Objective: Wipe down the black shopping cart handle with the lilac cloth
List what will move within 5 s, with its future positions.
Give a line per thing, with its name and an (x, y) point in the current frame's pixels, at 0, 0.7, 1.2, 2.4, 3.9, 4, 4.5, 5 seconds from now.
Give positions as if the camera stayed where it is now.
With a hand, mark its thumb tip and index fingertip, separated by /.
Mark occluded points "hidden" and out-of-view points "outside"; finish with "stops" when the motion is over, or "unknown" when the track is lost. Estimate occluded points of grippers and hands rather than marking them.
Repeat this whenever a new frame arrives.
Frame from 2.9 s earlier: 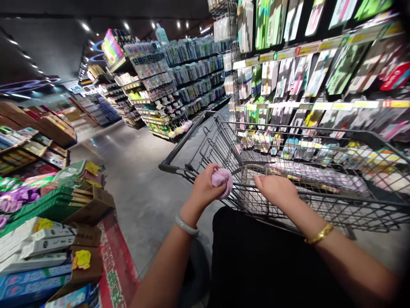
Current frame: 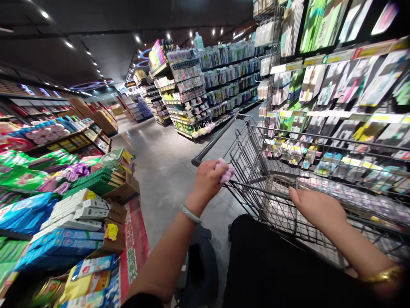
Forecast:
lilac cloth: (225, 171) (230, 165) (239, 159) (242, 148) (252, 154) (252, 158) (255, 173) hidden
black wire shopping cart: (301, 186) (308, 196) (328, 192) (338, 186) (320, 182) (321, 182) (327, 185) (324, 191)
left hand: (227, 176)/(230, 168) (231, 168)/(228, 165) (239, 159)/(237, 157) (261, 156)/(259, 154) (262, 166)/(260, 165) (261, 175)/(261, 173) (250, 186)/(253, 185) (240, 185)/(246, 186)
right hand: (292, 190)/(297, 204) (292, 189)/(296, 203) (292, 188)/(295, 202) (291, 187)/(292, 197) (287, 191)/(290, 200) (287, 191)/(290, 199) (289, 191)/(292, 201) (287, 192)/(291, 203)

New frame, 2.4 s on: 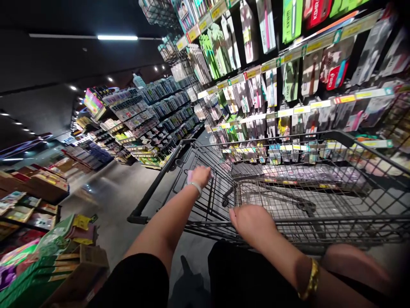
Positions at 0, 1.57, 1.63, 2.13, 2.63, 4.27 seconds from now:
lilac cloth: (192, 177) (205, 177) (206, 182) (210, 198) hidden hidden
black wire shopping cart: (266, 192) (254, 193) (255, 192) (258, 195) (256, 203) (230, 202)
left hand: (210, 178)/(210, 176) (218, 186)/(217, 185) (218, 196)/(219, 194) (208, 216)/(212, 212) (191, 225)/(199, 222) (210, 209)/(207, 217)
right hand: (231, 210)/(239, 218) (231, 215)/(240, 221) (231, 215)/(239, 220) (231, 215)/(240, 222) (229, 218)/(240, 225) unknown

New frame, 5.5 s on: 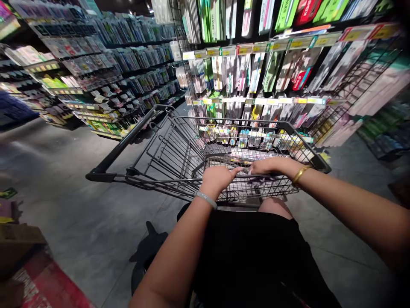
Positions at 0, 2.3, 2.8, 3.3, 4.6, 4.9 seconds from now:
lilac cloth: (255, 174) hidden (287, 174) (295, 178) (296, 164) (278, 166)
black wire shopping cart: (218, 161) (219, 157) (219, 159) (216, 159) (215, 158) (209, 153)
left hand: (243, 167)/(224, 181) (229, 164)/(216, 178) (228, 166)/(217, 178) (226, 166)/(215, 179) (222, 161)/(211, 175) (210, 158)/(199, 173)

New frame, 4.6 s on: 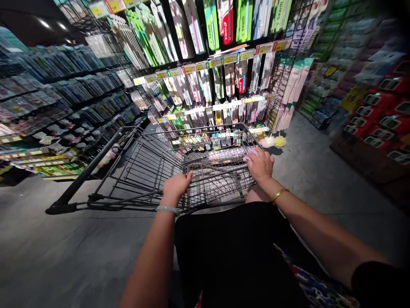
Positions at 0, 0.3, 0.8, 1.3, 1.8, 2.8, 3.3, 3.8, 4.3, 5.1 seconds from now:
lilac cloth: (252, 156) (240, 162) (240, 183) (242, 180) (239, 175) (239, 172) (238, 178) (240, 179) (237, 150) (240, 155)
left hand: (193, 172)/(187, 187) (181, 172)/(176, 190) (229, 172)/(222, 174) (228, 191)/(213, 194) (226, 198)/(212, 201) (254, 208)/(231, 210) (253, 208)/(230, 209) (254, 206)/(231, 209) (252, 204)/(231, 209) (245, 202)/(230, 208)
right hand: (249, 160)/(247, 158) (239, 167)/(236, 164) (248, 175)/(241, 179) (247, 186)/(239, 184) (244, 180)/(235, 179) (243, 173)/(234, 174) (243, 178)/(235, 179) (244, 179)/(236, 180) (240, 150)/(235, 152) (240, 158)/(240, 159)

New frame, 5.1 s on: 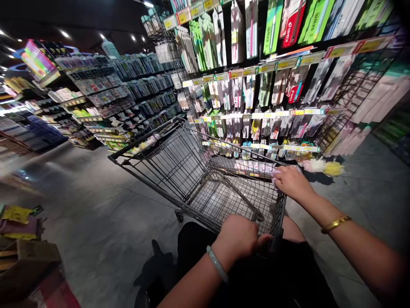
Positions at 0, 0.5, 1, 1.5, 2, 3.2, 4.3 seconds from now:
lilac cloth: (276, 175) (283, 179) (258, 228) (260, 227) (269, 233) hidden (263, 201)
black wire shopping cart: (211, 181) (219, 180) (221, 180) (221, 185) (220, 199) (221, 201) (212, 205)
left hand: (274, 239)/(252, 236) (274, 239)/(252, 233) (254, 237)/(239, 235) (242, 234)/(236, 239) (218, 233)/(197, 212) (206, 247)/(182, 226) (234, 259)/(231, 271)
right hand: (275, 179)/(275, 180) (282, 183)/(281, 182) (267, 224)/(259, 221) (266, 227)/(258, 225) (276, 245)/(265, 238) unknown

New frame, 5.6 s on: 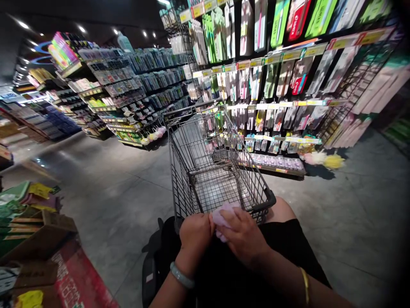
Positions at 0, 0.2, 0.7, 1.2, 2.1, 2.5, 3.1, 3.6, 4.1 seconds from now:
lilac cloth: (224, 219) (248, 213) (259, 210) (235, 209) (188, 205) (180, 202) (184, 186) (177, 186) (181, 171)
black wire shopping cart: (213, 171) (212, 171) (216, 172) (215, 171) (189, 172) (181, 169) (178, 172) (176, 168) (172, 169)
left hand: (211, 215)/(208, 225) (212, 215)/(209, 227) (226, 216)/(221, 227) (212, 213)/(208, 225) (167, 202)/(164, 211) (160, 198)/(164, 199) (171, 195)/(175, 198) (157, 193)/(158, 203) (176, 198)/(175, 205)
right hand: (234, 228)/(223, 220) (248, 224)/(237, 216) (270, 219)/(255, 209) (241, 218)/(230, 212) (190, 212)/(183, 207) (179, 210)/(178, 206) (185, 197)/(184, 198) (179, 193)/(179, 192) (183, 177)/(185, 177)

